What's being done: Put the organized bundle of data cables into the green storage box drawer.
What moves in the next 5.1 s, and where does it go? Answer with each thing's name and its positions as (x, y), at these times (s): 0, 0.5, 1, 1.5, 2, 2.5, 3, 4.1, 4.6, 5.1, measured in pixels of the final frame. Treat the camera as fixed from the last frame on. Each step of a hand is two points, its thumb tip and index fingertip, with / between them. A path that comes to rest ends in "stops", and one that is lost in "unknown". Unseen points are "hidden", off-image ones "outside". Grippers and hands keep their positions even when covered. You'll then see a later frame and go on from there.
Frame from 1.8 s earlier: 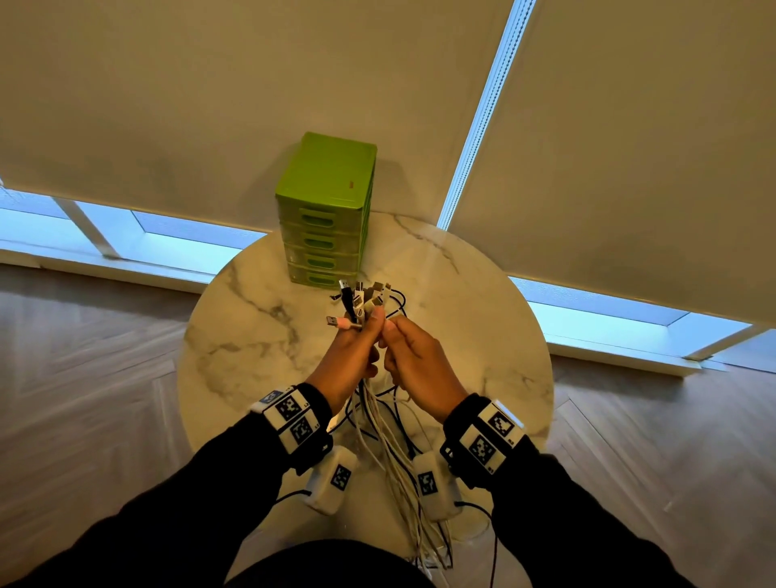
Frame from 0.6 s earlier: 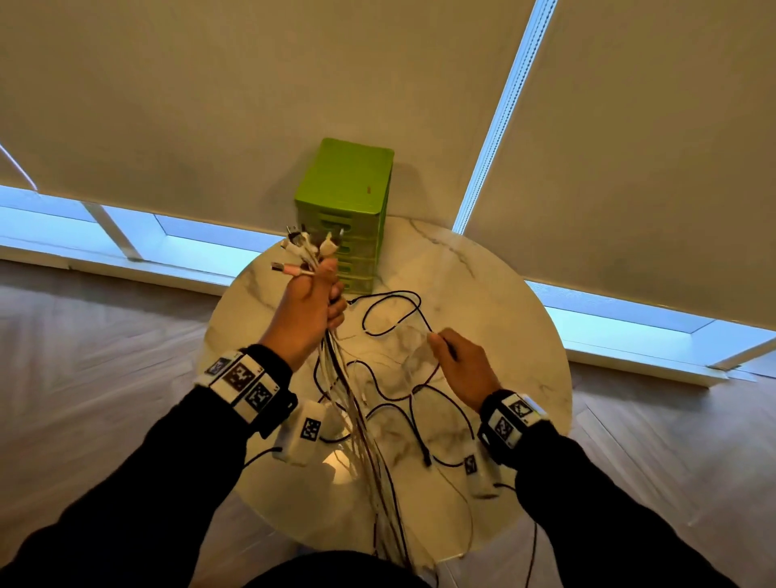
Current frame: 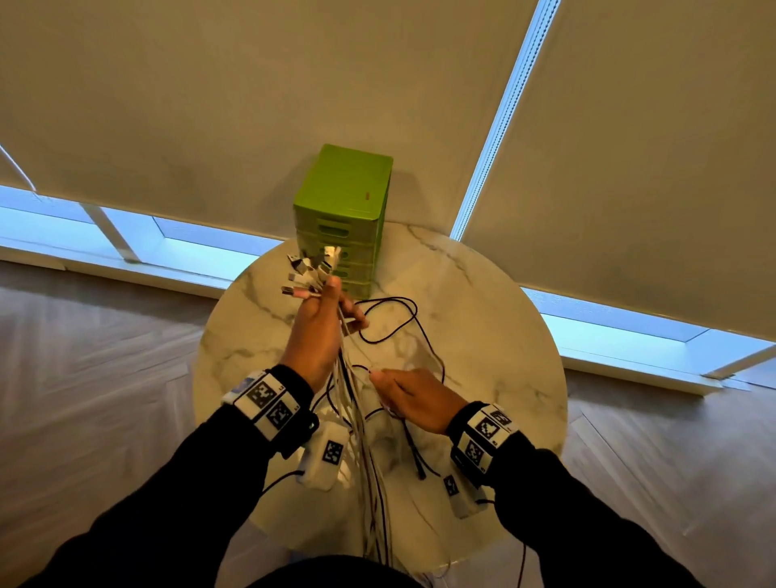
bundle of white and black data cables: (333, 321) (308, 297) (345, 319) (300, 299) (321, 317) (453, 331) (601, 406) (580, 392) (579, 382) (618, 409)
left hand: (331, 275)/(346, 303) (322, 255)/(320, 285) (359, 281)/(369, 310) (314, 260)/(314, 281) (343, 287)/(348, 303) (481, 318)/(475, 327) (650, 405)/(648, 420) (608, 355)/(610, 379) (608, 343)/(611, 372) (661, 408)/(655, 411)
right hand: (374, 373)/(391, 402) (436, 331)/(443, 352) (367, 332)/(370, 348) (410, 366)/(422, 384) (401, 302)/(396, 303) (509, 421)/(488, 405) (622, 452)/(618, 455) (627, 439)/(609, 437) (657, 552)/(656, 554) (592, 417)/(593, 388)

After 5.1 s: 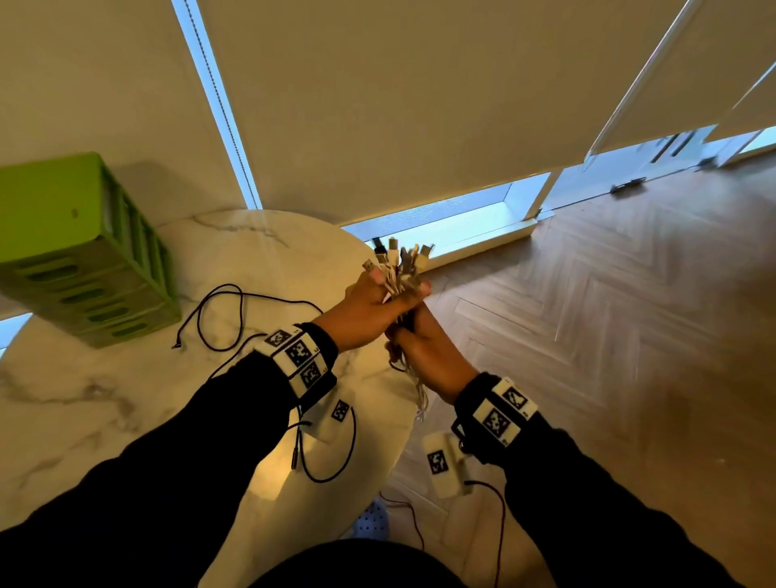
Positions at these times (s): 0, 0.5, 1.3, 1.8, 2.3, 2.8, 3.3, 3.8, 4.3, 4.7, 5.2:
bundle of white and black data cables: (403, 303) (448, 319) (540, 317) (465, 317) (336, 281) (265, 355) (180, 443) (159, 475) (131, 439) (91, 453) outside
long black cable: (261, 335) (261, 335) (261, 335) (261, 335) (261, 335) (261, 335) (175, 367) (127, 420) outside outside outside
left hand: (426, 285)/(430, 288) (466, 329)/(464, 294) (496, 431)/(484, 381) (485, 284)/(484, 313) (352, 245)/(337, 268) (281, 314)/(254, 333) (193, 392)/(160, 426) (178, 422)/(141, 451) (117, 377)/(154, 376) (41, 386)/(97, 405) outside
right hand: (388, 322)/(381, 296) (438, 308)/(428, 327) (524, 282)/(549, 303) (439, 326)/(440, 334) (417, 319)/(430, 332) (350, 489)/(369, 451) (298, 405)/(288, 406) (269, 340)/(278, 342) (128, 402)/(116, 401) (94, 428)/(123, 420) (199, 423)/(217, 441)

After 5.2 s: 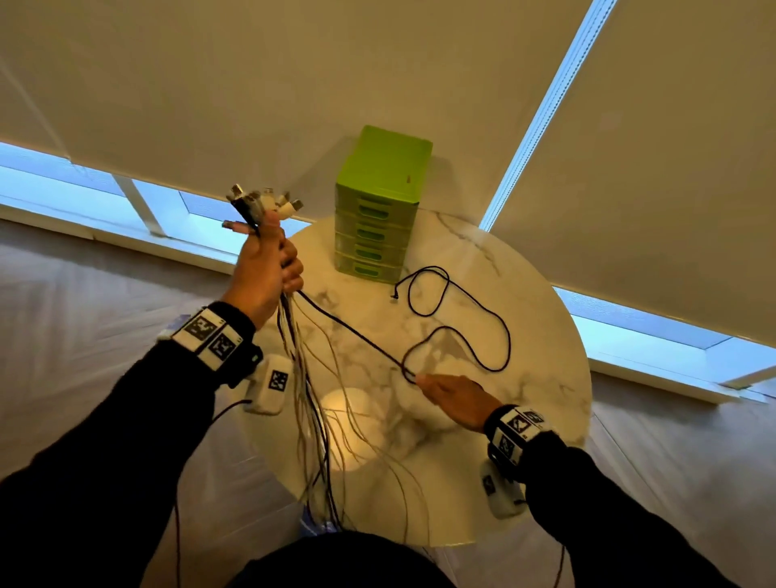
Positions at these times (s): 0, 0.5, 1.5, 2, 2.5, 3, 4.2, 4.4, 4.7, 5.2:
bundle of white and black data cables: (279, 273) (340, 318) (329, 290) (311, 286) (340, 289) (344, 288) (335, 286) (319, 276) (376, 285) (515, 337)
long black cable: (436, 330) (420, 315) (405, 291) (374, 326) (406, 274) (393, 303) (380, 318) (387, 299) (433, 312) (573, 371)
left hand: (271, 209)/(284, 240) (344, 261)/(364, 288) (334, 240)/(336, 268) (303, 229)/(311, 255) (360, 255)/(367, 271) (351, 247)/(357, 268) (347, 245)/(346, 258) (323, 228)/(327, 242) (389, 245)/(394, 264) (546, 297)/(546, 316)
right hand: (416, 376)/(414, 398) (358, 308)/(347, 318) (367, 289)/(373, 310) (372, 341)/(390, 366) (432, 270)/(431, 292) (389, 326)/(397, 355) (394, 344)/(407, 367) (436, 351)/(445, 373) (507, 324)/(502, 345) (646, 408)/(631, 426)

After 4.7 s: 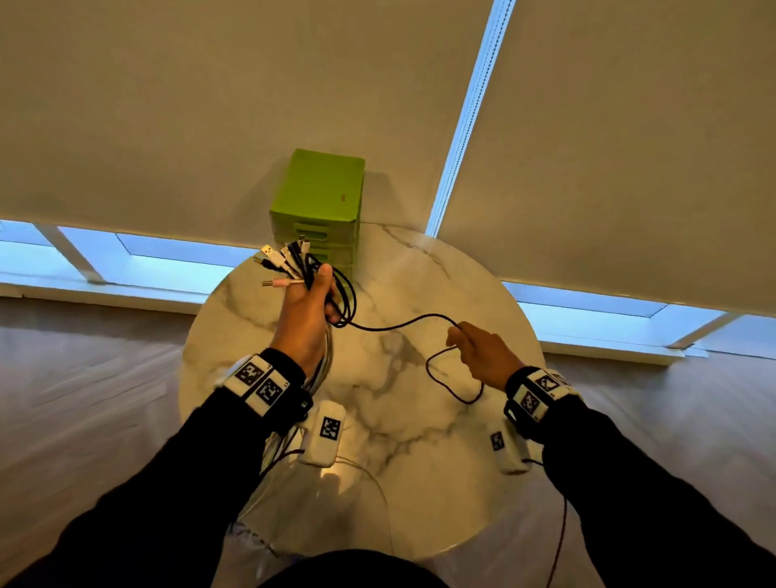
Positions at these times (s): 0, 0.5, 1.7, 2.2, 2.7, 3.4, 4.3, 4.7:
bundle of white and black data cables: (315, 309) (456, 340) (529, 379) (517, 364) (519, 363) (504, 359) (492, 351) (482, 361)
long black cable: (370, 329) (495, 362) (559, 413) (569, 400) (539, 434) (566, 412) (565, 441) hidden
left hand: (323, 268)/(330, 285) (478, 297)/(480, 316) (547, 334)/(543, 357) (530, 314)/(526, 344) (534, 313)/(528, 338) (517, 307)/(518, 331) (507, 304)/(514, 326) (509, 330)/(521, 343)
right hand: (452, 327)/(451, 348) (587, 387)/(578, 405) (559, 428)/(561, 403) (587, 399)/(579, 422) (594, 409)/(589, 399) (593, 451)/(603, 436) (575, 456)/(583, 438) (467, 356)/(454, 345)

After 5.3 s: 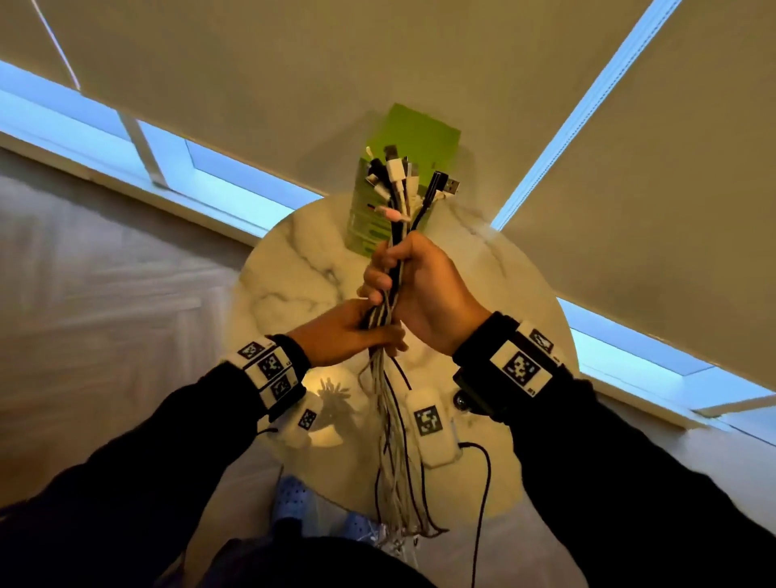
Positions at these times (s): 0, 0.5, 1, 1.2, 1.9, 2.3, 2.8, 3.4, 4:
bundle of white and black data cables: (388, 291) (272, 211) (297, 254) (338, 248) (381, 256) (419, 259) (373, 304) (385, 287) (343, 271)
left hand: (400, 328)/(406, 333) (246, 337)/(226, 345) (274, 352)/(264, 353) (298, 351)/(293, 322) (376, 307)/(361, 320) (351, 285)/(340, 309) (370, 313)/(360, 284) (339, 304)/(328, 299) (342, 240)/(362, 234)
right hand: (389, 254)/(375, 240) (238, 154)/(255, 177) (269, 197)/(288, 220) (326, 202)/(326, 223) (379, 194)/(383, 207) (399, 208)/(411, 227) (356, 258)/(333, 290) (384, 249)/(365, 262) (313, 296)/(325, 269)

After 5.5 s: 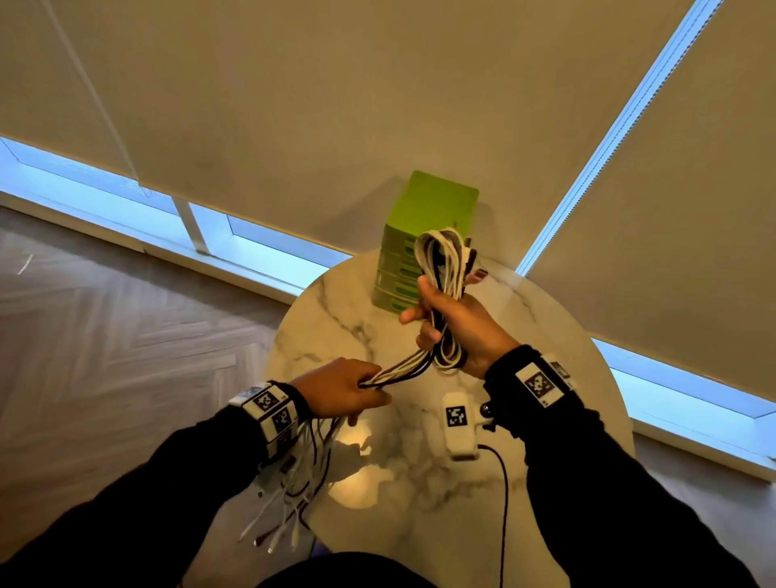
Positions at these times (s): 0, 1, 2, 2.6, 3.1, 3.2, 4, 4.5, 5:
bundle of white and black data cables: (441, 309) (433, 343) (414, 359) (447, 342) (462, 339) (459, 338) (458, 349) (504, 332) (482, 340)
left hand: (393, 398)/(377, 400) (381, 359)/(373, 353) (401, 324)/(414, 329) (422, 375)/(434, 364) (404, 362)/(423, 339) (397, 352)/(419, 331) (393, 354)/(401, 349) (393, 387)/(401, 343) (420, 332)/(442, 353)
right hand: (419, 280)/(415, 296) (429, 372)/(429, 373) (383, 390)/(384, 375) (410, 348)/(407, 343) (427, 335)/(420, 336) (427, 332)/(422, 332) (435, 356)/(430, 355) (478, 311)/(481, 329) (449, 332)/(448, 347)

